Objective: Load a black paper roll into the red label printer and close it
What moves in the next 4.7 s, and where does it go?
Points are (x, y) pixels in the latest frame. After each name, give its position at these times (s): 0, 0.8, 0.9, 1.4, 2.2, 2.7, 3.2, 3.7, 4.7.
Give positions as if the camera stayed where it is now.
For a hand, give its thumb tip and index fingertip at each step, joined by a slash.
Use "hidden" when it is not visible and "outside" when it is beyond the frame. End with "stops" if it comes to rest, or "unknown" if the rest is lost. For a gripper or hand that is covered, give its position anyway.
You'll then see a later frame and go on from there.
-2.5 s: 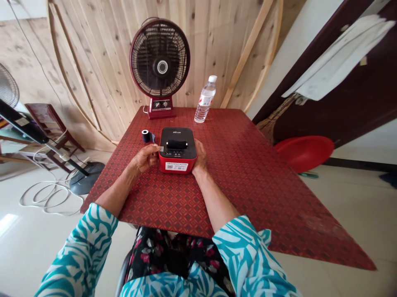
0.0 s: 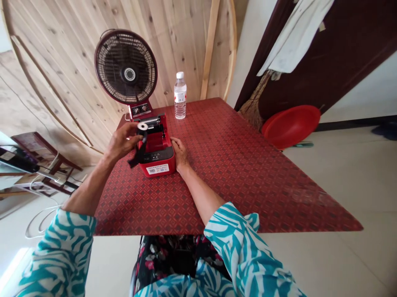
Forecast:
black paper roll with white core: (129, 144) (129, 144) (129, 144) (118, 139) (152, 142) (156, 146) stops
black paper roll with white core: (142, 130) (127, 155) stops
left hand: (141, 138)/(139, 129) (121, 146)/(118, 144) (124, 147)/(121, 143) (125, 143)/(123, 139) (150, 146)/(157, 147) (141, 137)/(141, 137) (133, 119)/(135, 115) (132, 137)/(142, 141) (151, 170)/(148, 149)

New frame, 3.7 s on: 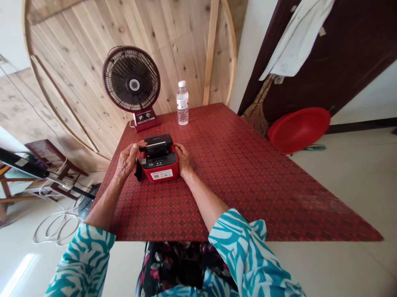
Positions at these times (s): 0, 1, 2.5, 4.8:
red label printer with black lid: (159, 161) (164, 158) (169, 158) (168, 157)
black paper roll with white core: (160, 152) (160, 152) (160, 152) (139, 148)
left hand: (137, 144)/(146, 147) (156, 175)/(152, 155) (150, 162)/(149, 153) (141, 152)/(140, 144)
right hand: (175, 147)/(172, 145) (179, 146)/(176, 144) (183, 148)/(181, 146) (181, 149)/(180, 147)

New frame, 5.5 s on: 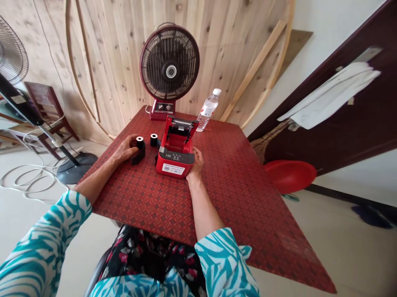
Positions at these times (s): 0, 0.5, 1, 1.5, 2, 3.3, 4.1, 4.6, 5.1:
black paper roll with white core: (140, 144) (153, 131) (184, 140) (177, 148) (181, 146) stops
left hand: (139, 147)/(139, 136) (151, 139)/(150, 129) (176, 145)/(181, 143) (170, 147)/(175, 148) (174, 114)/(172, 108) (158, 147)/(159, 137) stops

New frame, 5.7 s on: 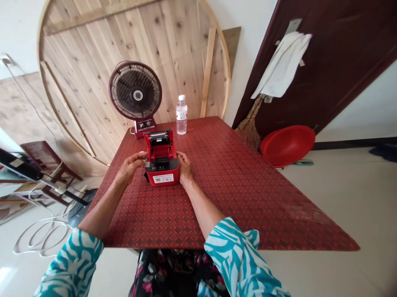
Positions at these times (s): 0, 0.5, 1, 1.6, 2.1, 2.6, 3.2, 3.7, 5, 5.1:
black paper roll with white core: (142, 157) (142, 157) (142, 157) (142, 157) (142, 157) (142, 157) (143, 157) (140, 142) (161, 158) (161, 158)
black paper roll with white core: (161, 160) (161, 160) (162, 157) (163, 155) (151, 142) (134, 163) stops
left hand: (147, 161)/(148, 155) (161, 159)/(164, 156) (157, 159)/(166, 160) (161, 159)/(165, 156) (150, 149)/(149, 139) (137, 163)/(134, 155) (142, 159)/(143, 156) (143, 147)/(140, 139) (147, 137)/(143, 134) (147, 135)/(145, 129)

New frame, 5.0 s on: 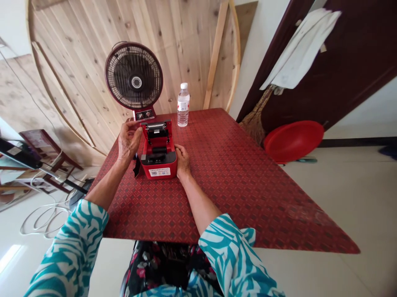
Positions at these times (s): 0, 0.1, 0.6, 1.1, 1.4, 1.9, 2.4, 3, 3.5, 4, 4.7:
left hand: (144, 129)/(141, 125) (144, 126)/(143, 120) (141, 149)/(146, 143) (143, 157)/(151, 156) (143, 158)/(151, 157) (142, 158)/(152, 156) (121, 153)/(127, 146) (138, 159)/(136, 149) (128, 149)/(128, 146) (144, 155)/(144, 151) (139, 162)/(149, 160)

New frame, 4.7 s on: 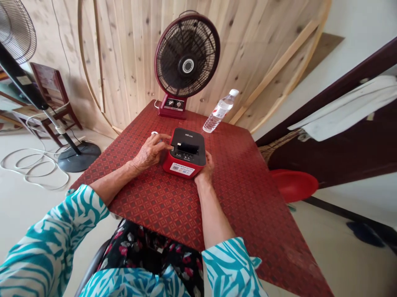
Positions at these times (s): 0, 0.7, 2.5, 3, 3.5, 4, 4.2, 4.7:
black paper roll with white core: hidden (185, 148) (162, 109) (159, 118) (157, 125) (155, 126) (155, 126) hidden
black paper roll with white core: (154, 134) (154, 134) (154, 134) (154, 134) (154, 134) (154, 134) (154, 134) (153, 120)
left hand: (161, 147)/(172, 149) (148, 139)/(149, 125) (164, 118)/(164, 107) unknown

